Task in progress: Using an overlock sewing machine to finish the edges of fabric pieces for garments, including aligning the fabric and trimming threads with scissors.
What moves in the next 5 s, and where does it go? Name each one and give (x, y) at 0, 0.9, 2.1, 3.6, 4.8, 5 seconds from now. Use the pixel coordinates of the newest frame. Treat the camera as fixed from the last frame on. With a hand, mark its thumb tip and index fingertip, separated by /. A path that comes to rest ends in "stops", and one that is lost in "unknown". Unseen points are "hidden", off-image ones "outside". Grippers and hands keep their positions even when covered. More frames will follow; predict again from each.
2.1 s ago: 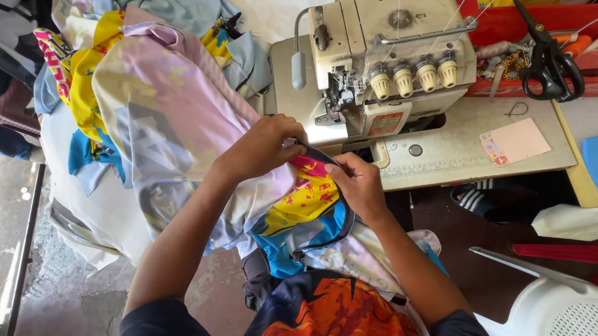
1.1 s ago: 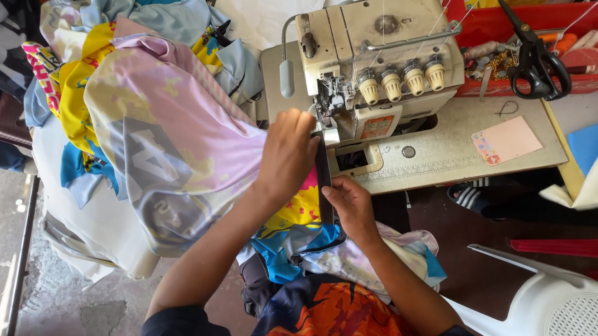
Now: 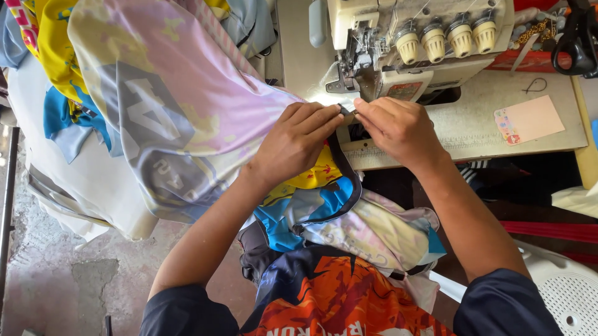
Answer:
black scissors: (577, 30) (577, 30) (577, 30) (577, 30) (576, 16) (576, 29)
colorful jersey with black trim and pale inside: (206, 117) (196, 117) (203, 103) (211, 105) (211, 99) (201, 113)
left hand: (329, 131)/(345, 117) (324, 128)/(342, 110) (324, 111)/(356, 90) (322, 83)/(326, 75) (290, 85)/(289, 90) (279, 102)/(279, 102)
right hand: (361, 111)/(357, 111) (337, 168)/(337, 173) (356, 147)/(352, 152) (363, 178)/(362, 179) (547, 54)/(585, 56) (552, 58)/(575, 66)

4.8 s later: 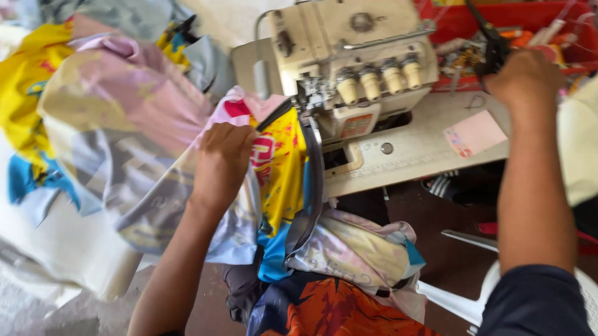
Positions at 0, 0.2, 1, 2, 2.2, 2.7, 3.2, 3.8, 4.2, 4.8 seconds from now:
black scissors: (493, 47) (497, 56) (300, 202) (486, 54) stops
colorful jersey with black trim and pale inside: (178, 154) (169, 168) (161, 170) (187, 155) (177, 151) (179, 157) (179, 155) (177, 154) (175, 152) (174, 148)
left hand: (252, 132)/(252, 137) (244, 148)/(244, 148) (240, 146)/(246, 153) (117, 175)/(130, 194) (68, 136)/(84, 159) (284, 154)/(283, 137) (263, 140)/(265, 126) (294, 163)/(295, 148) (286, 129)/(289, 110) (264, 107)/(267, 104)
right hand: (479, 78)/(510, 77) (485, 80)/(505, 84) (327, 230)/(310, 227) (498, 72)/(502, 69) (307, 182)/(319, 174) (334, 202)/(330, 193) (330, 205)/(326, 202) (337, 228)/(331, 218) (331, 214)/(327, 212) (324, 206)/(321, 195)

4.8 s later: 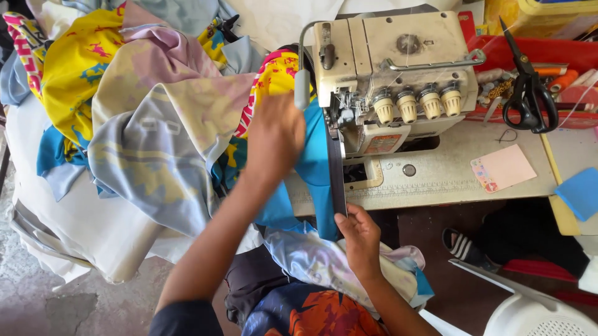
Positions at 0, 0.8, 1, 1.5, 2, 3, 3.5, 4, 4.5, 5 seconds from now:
colorful jersey with black trim and pale inside: (201, 140) (197, 138) (189, 133) (184, 139) (184, 141) (180, 161) (196, 159) (200, 146) (199, 139) (199, 148)
left hand: (294, 112)/(297, 109) (313, 115)/(317, 105) (309, 97)/(312, 88) (296, 72)/(304, 62) (278, 158)/(278, 144) (259, 265)/(253, 271) (316, 222)/(316, 211) (324, 212)/(329, 176) (324, 186)/(326, 148) (324, 217)/(316, 199)
right hand: (338, 217)/(336, 205) (338, 190)/(334, 189) (337, 185)/(333, 186) (338, 160)/(341, 175) (341, 173)/(354, 178) (339, 215)/(330, 216) (338, 215)/(333, 217) (346, 226)/(345, 187) (344, 195)/(356, 159) (337, 180)/(352, 150)

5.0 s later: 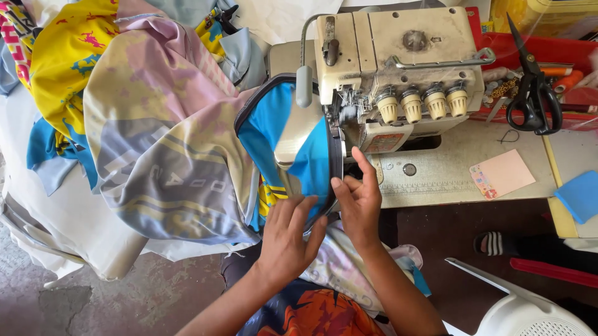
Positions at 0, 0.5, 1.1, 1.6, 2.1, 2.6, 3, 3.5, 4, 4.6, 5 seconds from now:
colorful jersey with black trim and pale inside: (196, 145) (200, 149) (201, 145) (203, 144) (204, 144) (201, 136) (202, 135) (198, 138) (202, 136) (199, 132) (204, 131)
left hand: (324, 218)/(316, 199) (297, 243)/(300, 256) (325, 178)/(328, 162) (317, 123)/(322, 108) (291, 146)/(299, 132) (318, 168)/(324, 153) (323, 165)/(326, 146) (311, 106)/(311, 91) (320, 164)/(327, 144) (315, 147)/(319, 133) (326, 161)/(331, 140)
right hand: (338, 180)/(353, 150) (331, 180)/(353, 153) (343, 240)/(343, 241) (338, 186)/(338, 187) (328, 186)/(326, 188) (324, 219)/(323, 221) (340, 219)/(338, 217) (337, 183)/(337, 184) (343, 204)/(341, 202) (336, 194)/(336, 187) (341, 189)/(338, 184)

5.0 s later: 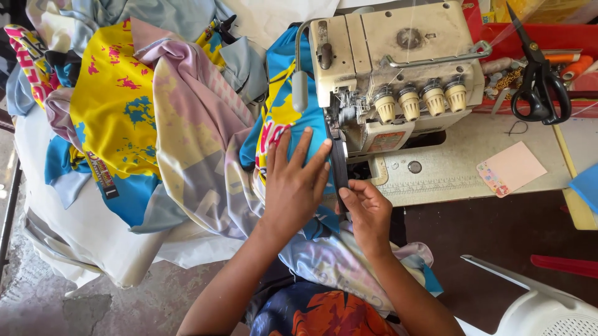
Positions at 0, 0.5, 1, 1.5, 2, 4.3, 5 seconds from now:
colorful jersey with black trim and pale inside: (206, 140) (190, 138) (190, 136) (182, 142) (156, 149) hidden hidden
left hand: (326, 163)/(329, 141) (313, 120)/(318, 107) (312, 94)/(309, 78) (290, 79)/(284, 54) (252, 141)/(247, 148) unknown
right hand: (342, 190)/(340, 185) (335, 171)/(333, 172) (337, 146)/(353, 168) (488, 145)/(494, 145) (517, 100)/(546, 88) (546, 88)/(554, 84) unknown

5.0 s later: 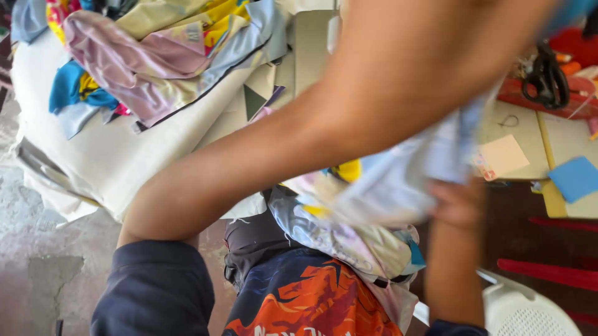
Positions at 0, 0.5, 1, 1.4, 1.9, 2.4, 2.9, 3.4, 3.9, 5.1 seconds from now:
colorful jersey with black trim and pale inside: hidden (331, 243) (412, 220) stops
colorful printed jersey with black trim: (173, 61) (173, 61) (169, 55) (162, 70) (206, 109) (143, 19) (198, 138) (200, 134) (213, 142) (210, 136)

